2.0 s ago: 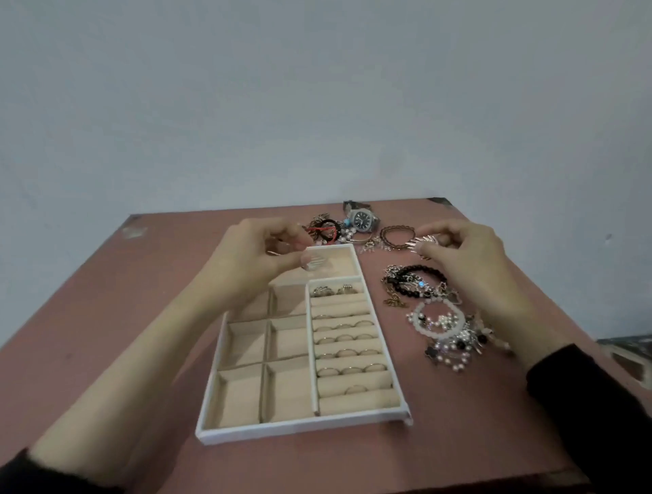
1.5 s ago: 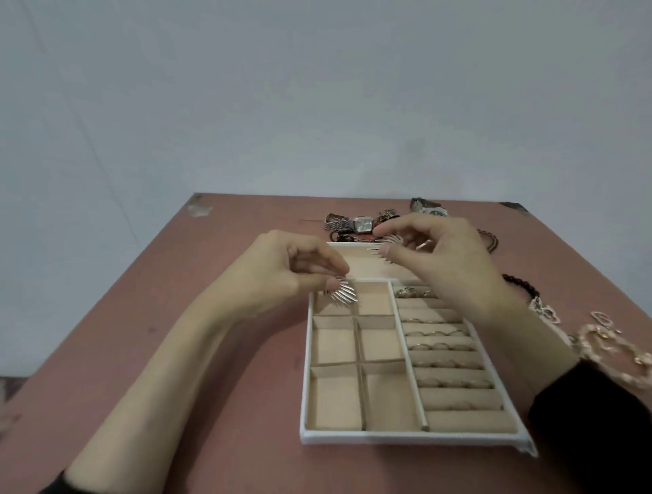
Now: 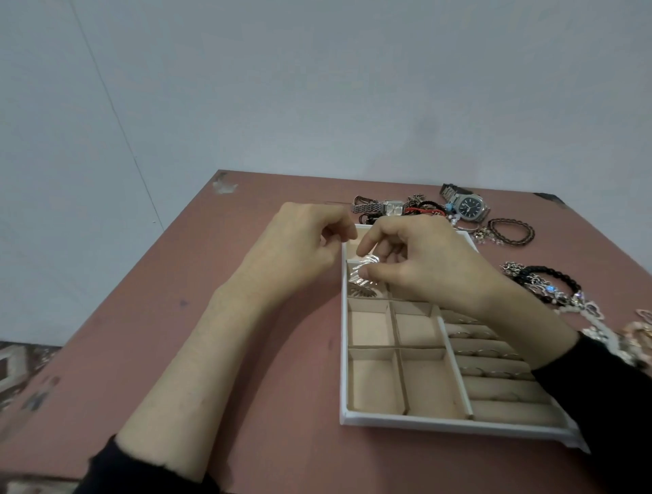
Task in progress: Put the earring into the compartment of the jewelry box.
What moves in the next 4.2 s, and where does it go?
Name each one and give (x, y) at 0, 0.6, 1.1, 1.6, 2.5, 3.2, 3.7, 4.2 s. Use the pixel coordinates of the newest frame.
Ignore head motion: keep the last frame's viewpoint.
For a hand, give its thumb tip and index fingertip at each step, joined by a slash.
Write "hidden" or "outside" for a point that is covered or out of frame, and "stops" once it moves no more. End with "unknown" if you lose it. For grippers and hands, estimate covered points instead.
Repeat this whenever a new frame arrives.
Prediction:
silver leaf earring: (364, 269) (378, 252) (380, 263) (364, 280) (363, 284) stops
left hand: (331, 238)/(356, 239) (330, 238)/(356, 237) (330, 238)/(355, 238) (328, 241)/(355, 241) (320, 238)/(348, 237) (329, 237)/(352, 240) (370, 232)/(395, 233) (610, 304)/(625, 306)
right hand: (356, 270)/(355, 259) (373, 248)/(356, 247) (363, 272)/(354, 278) (370, 254)/(369, 269) (379, 275)/(364, 279) (400, 355)/(406, 356) (418, 319)/(423, 321) (642, 279)/(634, 278)

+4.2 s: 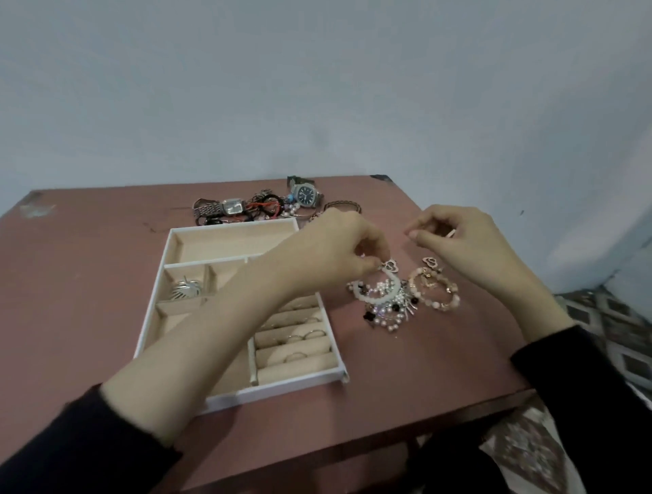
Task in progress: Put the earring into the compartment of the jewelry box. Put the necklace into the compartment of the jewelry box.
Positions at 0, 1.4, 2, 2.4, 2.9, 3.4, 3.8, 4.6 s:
pearl hoop earring: hidden (384, 300) (367, 255) (235, 254) (227, 280) (218, 282) stops
pearl hoop earring: hidden (404, 235) (398, 227) (309, 216) (238, 213) (218, 275) (222, 275) hidden
left hand: (380, 258)/(393, 258) (391, 314)/(364, 299) (356, 248)/(352, 256) (237, 241)/(238, 242) (234, 262)/(239, 269) (186, 220)/(202, 220) (188, 224)/(200, 224) (349, 232)/(353, 235)
right hand: (410, 234)/(403, 234) (406, 225)/(410, 230) (397, 218)/(397, 222) (308, 206)/(307, 209) (238, 201)/(238, 205) (213, 260)/(214, 269) (212, 268)/(228, 258) (386, 235)/(397, 244)

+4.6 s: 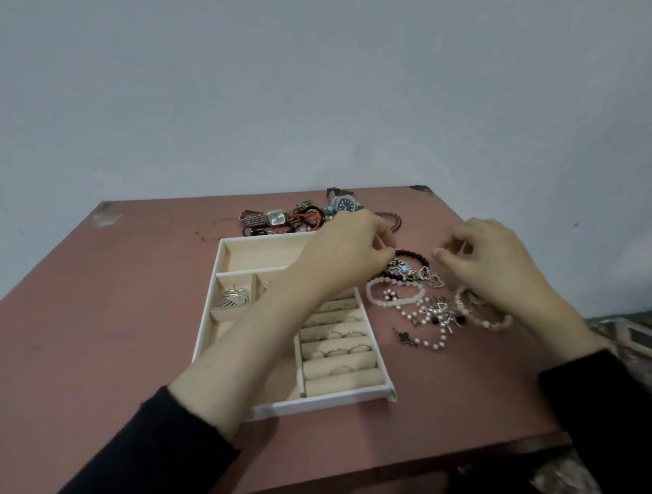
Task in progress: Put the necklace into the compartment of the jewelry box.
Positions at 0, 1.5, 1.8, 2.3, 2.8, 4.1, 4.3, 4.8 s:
small silver earring: hidden hidden hidden hidden (383, 239) (225, 336) stops
silver double-heart earring: (435, 280) (429, 280) (429, 280) (438, 255) (435, 241) (232, 325) (237, 332) (231, 333)
left hand: (394, 245)/(397, 248) (427, 234)/(415, 236) (428, 233)/(416, 234) (420, 231)/(408, 234) (401, 224)/(389, 228) (201, 264)/(212, 251) (196, 267)/(212, 252) (280, 247)/(294, 242)
right hand: (431, 249)/(443, 258) (426, 283)/(435, 286) (432, 283)/(436, 287) (441, 253)/(442, 249) (435, 241)/(440, 226) (225, 317)/(202, 311) (225, 316)/(203, 318) (317, 268)/(303, 267)

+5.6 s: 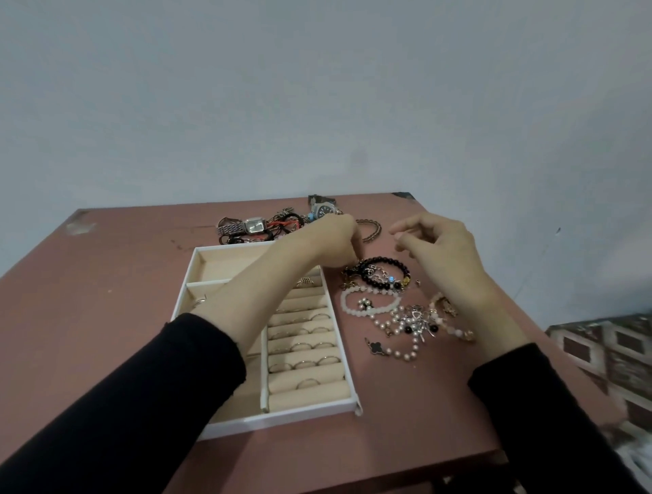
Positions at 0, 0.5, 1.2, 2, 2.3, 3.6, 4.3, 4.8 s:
silver chain with black bar: (354, 270) (361, 262) (368, 196) (322, 158) (273, 136) (242, 338) (247, 344) (247, 344)
gold link chain: (348, 284) (348, 284) (348, 284) (354, 278) (347, 227) (271, 259) (235, 330) (247, 337)
left hand: (358, 259)/(365, 258) (370, 234)/(362, 238) (355, 114)/(355, 121) (309, 52)/(311, 59) (240, 4)/(243, 12) (252, 293)/(250, 301) (173, 252)/(179, 235) (184, 253)/(191, 235)
right hand: (396, 233)/(386, 229) (395, 231)/(386, 230) (393, 241)/(377, 241) (348, 264)/(357, 264) (349, 203)/(349, 210) (263, 230)/(265, 238) (222, 315)/(227, 320) (247, 295)/(245, 306)

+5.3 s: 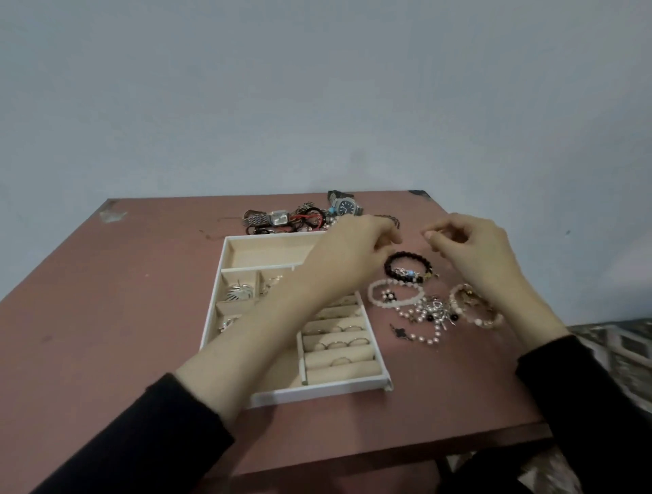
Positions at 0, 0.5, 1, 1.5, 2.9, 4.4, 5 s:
thin necklace with blue pendant: (409, 274) (418, 273) (415, 240) (403, 206) (284, 213) (235, 330) (235, 330)
silver heart earring: (400, 273) (400, 273) (400, 273) (401, 269) (332, 226) (228, 320) (233, 322)
left hand: (393, 241)/(401, 236) (411, 268)/(410, 269) (414, 231)/(410, 227) (394, 178)/(397, 173) (269, 174)/(279, 168) (205, 254)/(216, 240) (204, 254)/(216, 242)
right hand: (425, 233)/(421, 232) (436, 229)/(427, 228) (438, 230)/(428, 228) (395, 261)/(396, 262) (329, 230)/(333, 235) (221, 318)/(227, 325) (234, 294)/(243, 296)

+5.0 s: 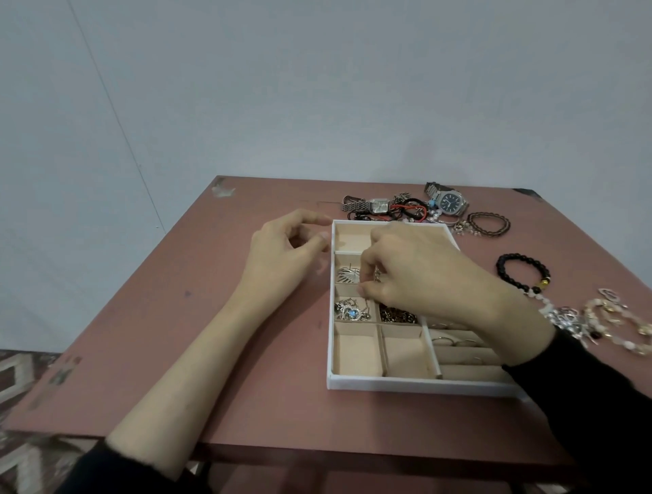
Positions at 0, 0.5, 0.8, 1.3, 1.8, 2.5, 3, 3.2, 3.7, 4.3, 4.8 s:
silver bow jewelry with black beads: (570, 323) (570, 323) (570, 323) (570, 323) (570, 323) (570, 323) (575, 325) (573, 322) (578, 263) (573, 256) (580, 255)
left hand: (325, 235)/(338, 224) (327, 238)/(340, 225) (337, 238)/(350, 225) (525, 267)/(534, 262) (574, 301)/(585, 299) (567, 297)/(568, 300) (570, 306)/(571, 307) (566, 288)/(579, 292) (585, 224)/(595, 221) (588, 233)/(589, 214) (565, 233)/(580, 214)
right hand: (353, 276)/(360, 280) (346, 270)/(359, 274) (367, 256)/(364, 255) (557, 253)/(551, 253) (623, 267)/(612, 263) (617, 268)/(607, 262) (617, 268)/(601, 262) (619, 269)/(603, 263) (610, 272)/(598, 269) (566, 286)/(552, 266) (600, 251)/(573, 254)

